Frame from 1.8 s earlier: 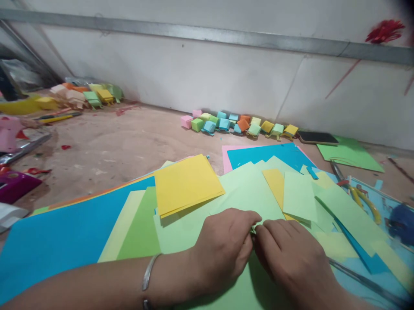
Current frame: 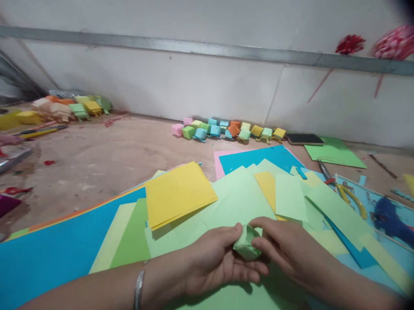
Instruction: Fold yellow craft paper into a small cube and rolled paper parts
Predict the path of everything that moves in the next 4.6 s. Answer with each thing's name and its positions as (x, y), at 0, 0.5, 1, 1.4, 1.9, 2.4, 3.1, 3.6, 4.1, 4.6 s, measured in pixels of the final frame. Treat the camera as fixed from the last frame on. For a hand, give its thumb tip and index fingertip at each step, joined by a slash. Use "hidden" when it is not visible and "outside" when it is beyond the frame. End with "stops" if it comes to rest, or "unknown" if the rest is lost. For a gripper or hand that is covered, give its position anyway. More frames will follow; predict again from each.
small light green paper cube: (247, 243) (256, 198) (250, 190) (250, 190) (245, 189) (248, 191) (250, 187) (247, 194) (252, 213) (252, 213)
yellow square paper sheet: (179, 194) (179, 194) (179, 194) (179, 194) (179, 194) (179, 194) (185, 185) (182, 184) (195, 190) (213, 247)
left hand: (246, 222)/(265, 248) (239, 213)/(262, 239) outside/(255, 308) outside/(241, 308) outside/(244, 305) (260, 299)/(255, 294) (203, 209)/(198, 204) (189, 197)/(186, 204) (196, 195)/(199, 195) (216, 247)/(212, 259)
right hand: (258, 235)/(254, 239) (264, 208)/(261, 216) (274, 194)/(266, 186) (268, 190)/(257, 189) (249, 195)/(247, 196) (252, 196)/(253, 194) (250, 193)/(252, 182) (255, 189)/(247, 188) (239, 213)/(234, 177) (252, 238)/(260, 192)

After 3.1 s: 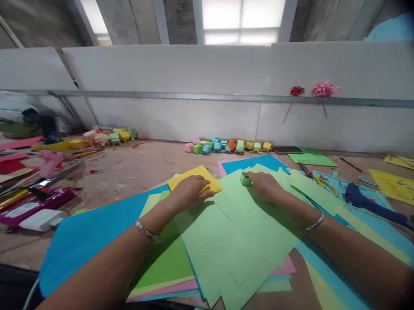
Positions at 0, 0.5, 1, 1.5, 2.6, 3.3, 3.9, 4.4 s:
yellow square paper sheet: (197, 179) (195, 179) (207, 175) (222, 197) (233, 190) (232, 210) (231, 213) (234, 218)
left hand: (212, 193)/(208, 193) (201, 186)/(199, 192) (209, 173)/(210, 176) (225, 191)/(223, 196) (220, 190)/(222, 178) (217, 215)/(229, 202) (223, 214)/(236, 210) (232, 209)/(229, 218)
right hand: (247, 186)/(248, 178) (249, 177)/(244, 179) (239, 187)/(233, 163) (248, 200)/(250, 170) (251, 202)/(239, 199) (249, 222)/(241, 227) (246, 200)/(252, 212) (244, 205)/(249, 205)

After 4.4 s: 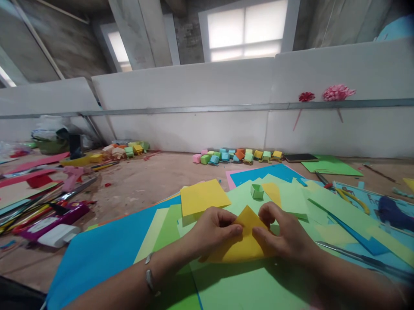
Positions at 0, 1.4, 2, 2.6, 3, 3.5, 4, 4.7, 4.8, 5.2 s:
yellow square paper sheet: (246, 239) (262, 243) (259, 235) (263, 236) (269, 239) (270, 237) (273, 238) (288, 245) (294, 247) (289, 240)
left hand: (243, 230)/(240, 240) (245, 241)/(248, 243) (236, 230)/(237, 222) (252, 257)/(248, 254) (252, 235)/(256, 233) (259, 246)/(251, 257) (275, 253)/(276, 261) (291, 248)/(292, 258) (291, 249)/(299, 257) (305, 266)/(306, 259)
right hand: (257, 224)/(262, 224) (261, 210)/(262, 218) (259, 209)/(262, 215) (259, 211)/(259, 217) (259, 210)/(260, 216) (258, 211)/(259, 216) (258, 211)/(260, 217) (255, 212)/(260, 215) (252, 212)/(255, 211) (252, 212)/(255, 212)

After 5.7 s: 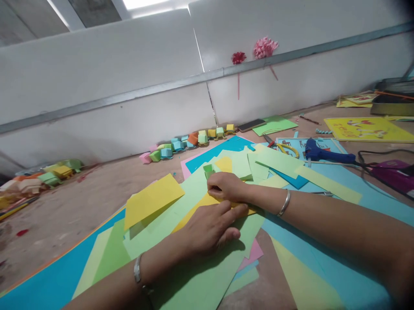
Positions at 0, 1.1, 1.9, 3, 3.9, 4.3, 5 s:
yellow square paper sheet: (210, 204) (204, 210) (210, 215) (195, 184) (183, 186) (191, 191) (189, 187)
left hand: (244, 235)/(248, 211) (229, 239)/(227, 227) (161, 253)/(152, 274) (178, 195)/(182, 176) (161, 186)/(168, 182) (167, 191)/(172, 185) (194, 226)/(179, 182)
right hand: (206, 194)/(207, 190) (214, 190)/(212, 193) (214, 188)/(214, 196) (210, 181)/(208, 177) (199, 175)/(208, 179) (203, 185)/(205, 177) unknown

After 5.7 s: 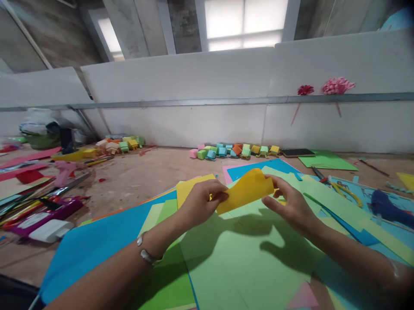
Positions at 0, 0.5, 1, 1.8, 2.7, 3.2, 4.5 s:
yellow square paper sheet: (246, 190) (246, 204) (247, 218) (246, 222) (251, 222) (247, 224) (254, 222)
left hand: (225, 194)/(229, 199) (225, 201)/(228, 202) (227, 207)/(228, 216) (227, 210)/(228, 215) (240, 213)/(244, 218) (243, 216)/(245, 217) (249, 239)/(246, 217)
right hand: (263, 192)/(262, 179) (261, 195)/(269, 203) (264, 199)/(264, 206) (266, 202)/(261, 208) (264, 204)/(261, 206) (261, 207)/(259, 217) (295, 258)/(294, 272)

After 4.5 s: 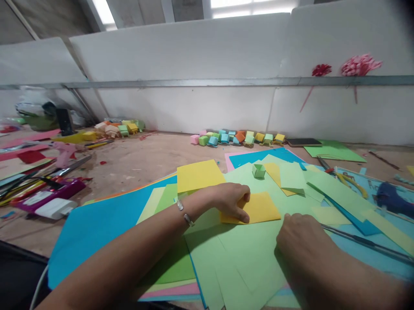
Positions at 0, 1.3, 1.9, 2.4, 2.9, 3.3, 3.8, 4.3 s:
yellow square paper sheet: (254, 208) (243, 209) (254, 203) (243, 226) (246, 205) (242, 204) (241, 187) (248, 185)
left hand: (249, 224)/(246, 203) (209, 205)/(213, 198) (233, 201)/(229, 201) (232, 167)/(232, 180) (232, 199)/(240, 185) (229, 198)/(237, 185) (232, 195)/(240, 185) (231, 169)/(233, 179)
right hand: (293, 243)/(292, 256) (270, 231)/(276, 243) (266, 207)/(248, 193) (274, 214)/(262, 214) (269, 188)/(258, 186) (270, 207)/(256, 208) (263, 194)/(260, 195) (266, 185)/(266, 190)

